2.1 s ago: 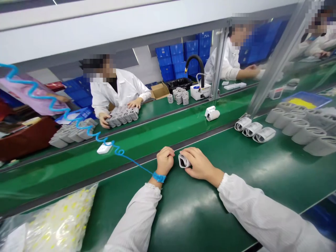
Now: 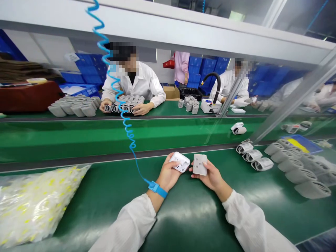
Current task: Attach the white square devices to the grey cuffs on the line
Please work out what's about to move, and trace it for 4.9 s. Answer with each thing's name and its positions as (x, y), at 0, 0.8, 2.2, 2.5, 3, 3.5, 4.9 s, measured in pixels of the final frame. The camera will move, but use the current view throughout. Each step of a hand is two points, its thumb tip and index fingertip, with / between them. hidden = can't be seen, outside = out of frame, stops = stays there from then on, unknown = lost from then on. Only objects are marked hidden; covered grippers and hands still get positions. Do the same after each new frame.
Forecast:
grey rolled cuff: (200, 165) (202, 162) (198, 165) (198, 166) (198, 166) (199, 171) (199, 185)
white square device: (180, 162) (188, 165) (191, 163) (191, 163) (194, 164) (196, 166) (200, 171)
left hand: (181, 163)/(176, 154) (188, 170)/(178, 152) (190, 168)/(187, 158) (190, 169)/(187, 157) (190, 178)/(190, 157) (190, 178)/(192, 159) (192, 183)/(194, 168)
right hand: (203, 163)/(197, 157) (204, 162)/(199, 154) (195, 167)/(195, 159) (195, 167)/(194, 159) (192, 166)/(197, 163) (193, 165)/(194, 165) (200, 180)/(192, 163)

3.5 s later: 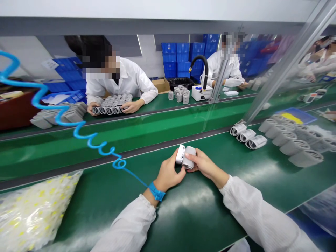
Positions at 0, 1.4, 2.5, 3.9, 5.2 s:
grey rolled cuff: (190, 158) (191, 172) (190, 171) (174, 129) (186, 128)
white square device: (180, 154) (187, 158) (186, 159) (172, 121) (174, 126)
left hand: (183, 167)/(183, 148) (186, 172)/(186, 157) (187, 169)/(187, 160) (167, 127)/(167, 120) (172, 169)/(178, 173)
right hand: (185, 154)/(187, 154) (194, 167)/(184, 152) (194, 167)/(186, 153) (216, 156)/(214, 154) unknown

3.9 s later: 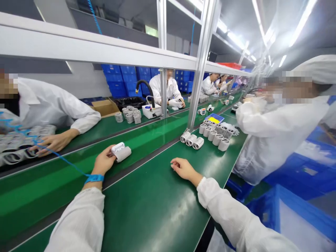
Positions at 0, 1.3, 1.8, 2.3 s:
grey rolled cuff: (123, 155) (130, 152) stops
white square device: (118, 148) (112, 156) stops
left hand: (116, 155)/(114, 146) (129, 203)/(136, 204) (133, 203)/(138, 207) (131, 208)/(138, 211)

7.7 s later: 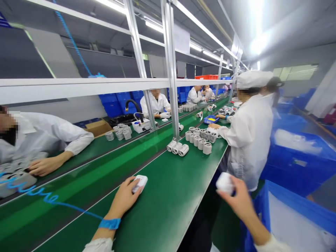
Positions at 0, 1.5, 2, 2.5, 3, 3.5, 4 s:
white square device: (225, 183) (148, 181) stops
white square device: hidden hidden hidden (87, 197) (103, 216) (102, 214) (96, 213)
grey rolled cuff: (184, 150) (181, 149) (181, 144) (176, 142) (114, 195) (117, 193) (114, 196)
right hand: (217, 189)/(223, 175) (178, 153)/(183, 144) (186, 150)/(180, 147) (175, 147)/(174, 139) (130, 179)/(120, 185) (130, 181)/(121, 190) (126, 193)/(124, 185)

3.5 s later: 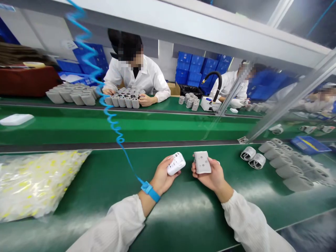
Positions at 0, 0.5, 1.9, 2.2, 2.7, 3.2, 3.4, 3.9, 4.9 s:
white square device: (176, 163) (173, 157) (184, 158) (186, 159) (195, 163) (197, 167) (197, 164) (208, 166) (224, 179)
grey rolled cuff: (202, 162) (199, 162) (191, 167) (192, 167) (199, 169) (200, 175) (199, 174) (213, 177) (221, 192)
left hand: (174, 157)/(175, 156) (176, 161)/(172, 154) (184, 180)/(181, 158) (186, 178)/(182, 159) (184, 179)/(187, 158) (181, 180)/(186, 164) (182, 176)/(184, 164) (186, 174)/(183, 166) (183, 185)/(182, 170)
right hand: (208, 157)/(196, 158) (203, 166)/(199, 156) (191, 171)/(187, 166) (190, 171)/(187, 166) (189, 169)/(186, 169) (186, 170)/(184, 172) (187, 167)/(184, 174) (194, 181)/(189, 165) (189, 187)/(186, 165)

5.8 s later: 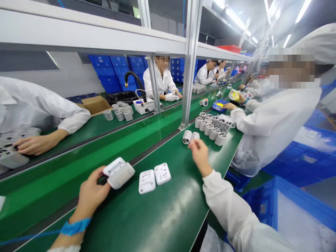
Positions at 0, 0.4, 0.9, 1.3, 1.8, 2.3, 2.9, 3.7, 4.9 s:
white square device: (114, 166) (90, 143) (75, 152) stops
grey rolled cuff: (121, 176) (96, 150) (84, 158) stops
white square device: (2, 203) (2, 203) (14, 194) (28, 186) (69, 199) (102, 197) (100, 199) (109, 196) (117, 197)
grey rolled cuff: (195, 138) (194, 139) (197, 141) (200, 131) (132, 181) (130, 178) (131, 188) (127, 192) (123, 215)
left hand: (111, 177)/(108, 168) (118, 150)/(119, 141) (29, 183)/outside (44, 180)/(15, 192) (71, 195)/(66, 191) (104, 197)/(102, 190) (108, 201)/(111, 188) (120, 203)/(114, 187) (124, 211)/(130, 191)
right hand: (191, 141)/(189, 141) (191, 136)/(196, 136) (195, 143)/(196, 132) (201, 140)/(198, 128) (141, 178)/(133, 168) (135, 184)/(135, 168) (133, 181)/(132, 171) (130, 194)/(133, 177) (133, 199)/(127, 184)

